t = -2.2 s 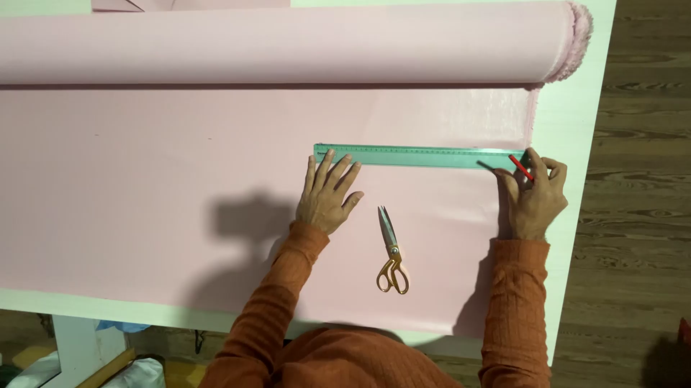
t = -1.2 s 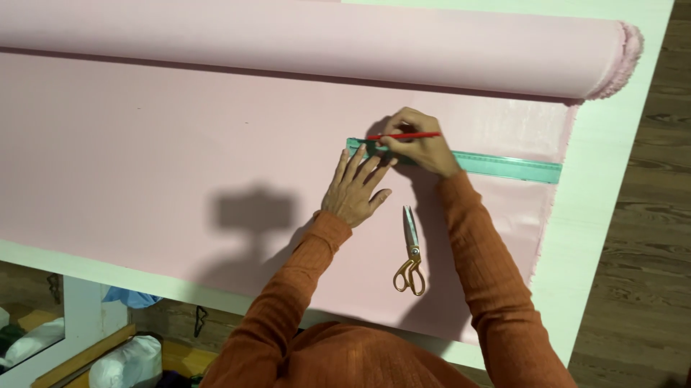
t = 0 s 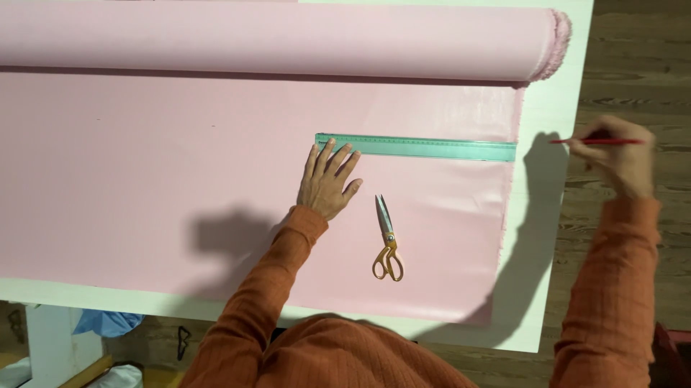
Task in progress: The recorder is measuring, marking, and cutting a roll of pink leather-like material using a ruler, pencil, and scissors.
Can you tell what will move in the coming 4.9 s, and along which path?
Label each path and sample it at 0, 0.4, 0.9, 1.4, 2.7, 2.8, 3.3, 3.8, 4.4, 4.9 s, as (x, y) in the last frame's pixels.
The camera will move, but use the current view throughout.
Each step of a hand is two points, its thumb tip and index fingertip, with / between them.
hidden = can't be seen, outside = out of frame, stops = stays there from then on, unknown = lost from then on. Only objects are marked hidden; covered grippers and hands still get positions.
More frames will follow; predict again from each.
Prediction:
green plastic ruler: (416, 147) (372, 172) (332, 184) (341, 154) (339, 147) (340, 146) (331, 147) (331, 147) (330, 166) (339, 146)
red pencil: (597, 141) (565, 210) (431, 224) (414, 202) (417, 196) (417, 196) (357, 154) (361, 135) (440, 198) (418, 193)
left hand: (361, 181)/(357, 153) (327, 207)/(316, 178) (290, 223)/(279, 191) (299, 195)/(289, 161) (302, 192)/(290, 151) (302, 192)/(290, 151) (298, 193)/(287, 152) (298, 192)/(285, 152) (298, 207)/(285, 169) (300, 187)/(290, 147)
right hand: (572, 140)/(578, 140) (560, 183)/(546, 175) (430, 208)/(425, 188) (415, 182)/(430, 164) (416, 175)/(434, 158) (418, 175)/(435, 158) (338, 147)/(343, 143) (345, 140)/(352, 137) (434, 177)/(426, 165) (423, 171)/(417, 153)

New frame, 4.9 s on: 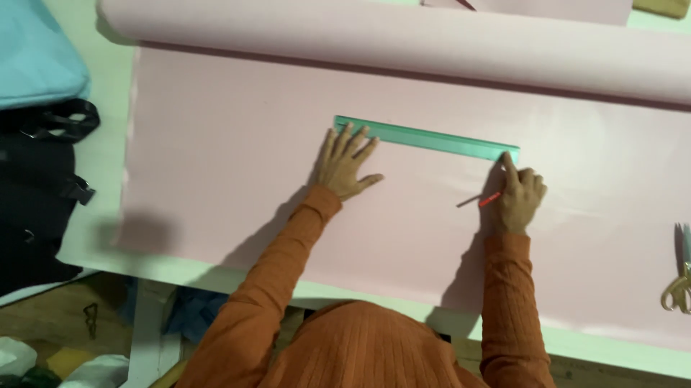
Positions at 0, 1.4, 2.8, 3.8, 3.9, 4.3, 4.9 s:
red pencil: (500, 195) (439, 128) (496, 199) (497, 185) stops
left hand: (382, 178)/(376, 136) (382, 175)/(374, 133) (376, 192)/(368, 147) (373, 178)/(365, 139) stops
right hand: (507, 173)/(505, 153) (421, 123)/(426, 120) (501, 175)/(493, 158) (497, 161)/(496, 145) stops

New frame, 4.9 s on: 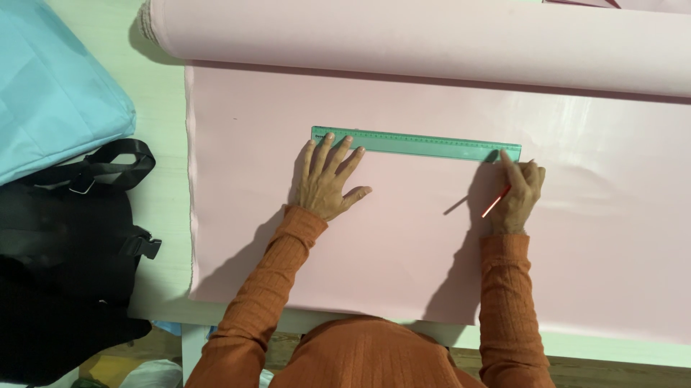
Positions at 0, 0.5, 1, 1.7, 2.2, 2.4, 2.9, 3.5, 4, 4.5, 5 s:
green plastic ruler: (416, 145) (414, 147) (414, 147) (420, 179) (388, 166) (383, 162) (382, 159) (384, 162) (384, 162) (384, 162) (395, 184)
red pencil: (505, 192) (392, 123) (408, 130) (519, 219) (479, 214) (475, 209) (477, 209) (431, 162) (326, 132) (350, 134) (667, 242)
left hand: (371, 191)/(361, 149) (368, 191)/(356, 153) (368, 194)/(358, 153) (376, 221)/(363, 180) (347, 209)/(330, 167) (346, 210)/(327, 163) (345, 207)/(326, 161) (345, 207)/(327, 159) (347, 207)/(326, 170) (349, 209)/(330, 163) (353, 220)/(338, 178)
right hand: (500, 165)/(504, 152) (367, 126)/(371, 123) (388, 134)/(393, 131) (520, 198)/(514, 185) (484, 195)/(474, 174) (482, 192)/(471, 170) (482, 190)/(473, 168) (403, 147)/(408, 139) (307, 139)/(315, 132) (333, 146)/(340, 138) (622, 207)/(632, 211)

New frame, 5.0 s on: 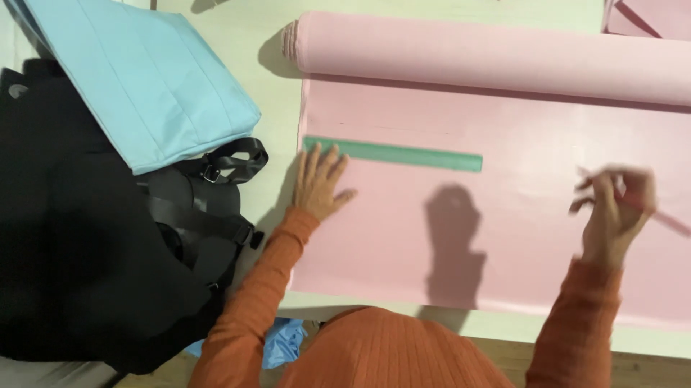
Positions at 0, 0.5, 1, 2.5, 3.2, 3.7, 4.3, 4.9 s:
green plastic ruler: (393, 154) (474, 252) (489, 204) (577, 233) (588, 235) (583, 230) stops
red pencil: (637, 204) (557, 289) (656, 305) (671, 270) (683, 278) (681, 275) outside (526, 205)
left hand: (357, 192)/(345, 154) (420, 297)/(417, 258) (437, 254)/(431, 220) (515, 269)/(499, 229) (518, 272)/(504, 228) (523, 270)/(507, 225) (536, 274)/(514, 226) (534, 276)/(521, 232)
right hand: (596, 175)/(604, 178) (559, 281)/(550, 264) (625, 297)/(663, 288) (654, 276)/(670, 250) (664, 281)/(680, 253) (666, 277)/(679, 250) outside (496, 205)/(507, 203)

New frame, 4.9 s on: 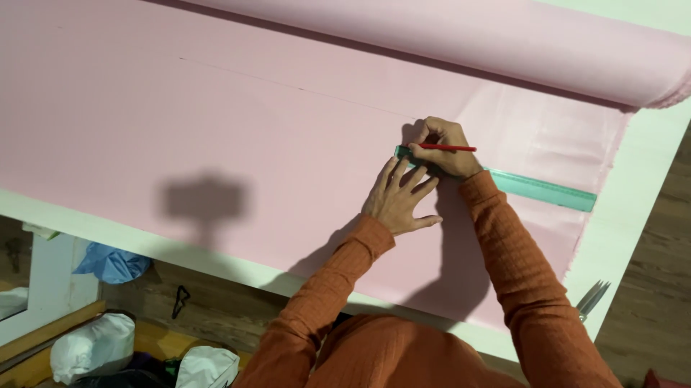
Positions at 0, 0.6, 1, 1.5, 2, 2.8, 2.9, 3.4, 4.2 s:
red pencil: (441, 147) (438, 146) (442, 143) (469, 122) (471, 123) (447, 137) (437, 142) stops
right hand: (412, 145)/(423, 144) (405, 143)/(416, 143) (409, 139)/(419, 139) (437, 113)/(447, 116) (438, 114)/(448, 117) (418, 133)/(426, 133) (408, 140)/(417, 139) stops

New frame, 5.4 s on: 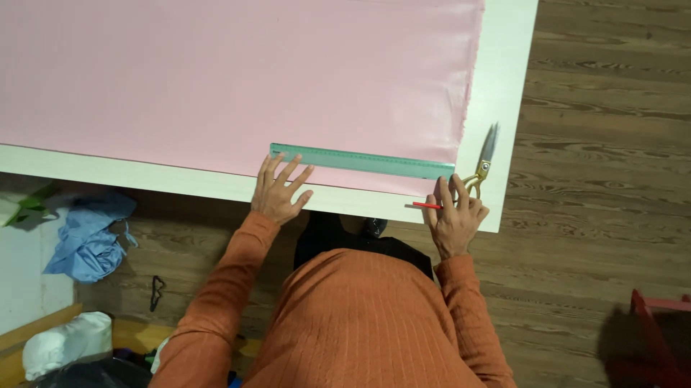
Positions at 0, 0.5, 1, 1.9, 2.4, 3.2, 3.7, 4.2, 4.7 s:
green plastic ruler: (362, 162) (361, 163) (333, 163) stops
red pencil: (436, 206) (446, 209) (453, 207) (493, 205) (511, 205) (320, 147) (308, 138) stops
gold-handled scissors: (482, 168) (482, 168) (482, 168) (482, 168) (482, 168) (482, 168) (460, 172) (459, 190) (408, 238)
roll of pink leather-like material: (238, 81) (238, 81) (238, 81) (238, 78) (242, 77) (228, 84) (242, 74) (241, 80) (242, 114)
left hand: (313, 190)/(313, 166) (312, 190)/(312, 168) (400, 189)/(408, 174) (435, 148)/(429, 148) (430, 150)/(425, 148) (399, 204)/(407, 188) (397, 164)/(397, 158) (391, 155)/(393, 147) (393, 196)/(392, 196)
right hand: (431, 196)/(444, 179) (432, 195)/(444, 182) (427, 196)/(444, 182) (463, 190)/(470, 177) (471, 190)/(482, 175) (333, 148)/(337, 135) (447, 203)/(462, 197) (454, 214)/(476, 204) (419, 245)/(404, 266)

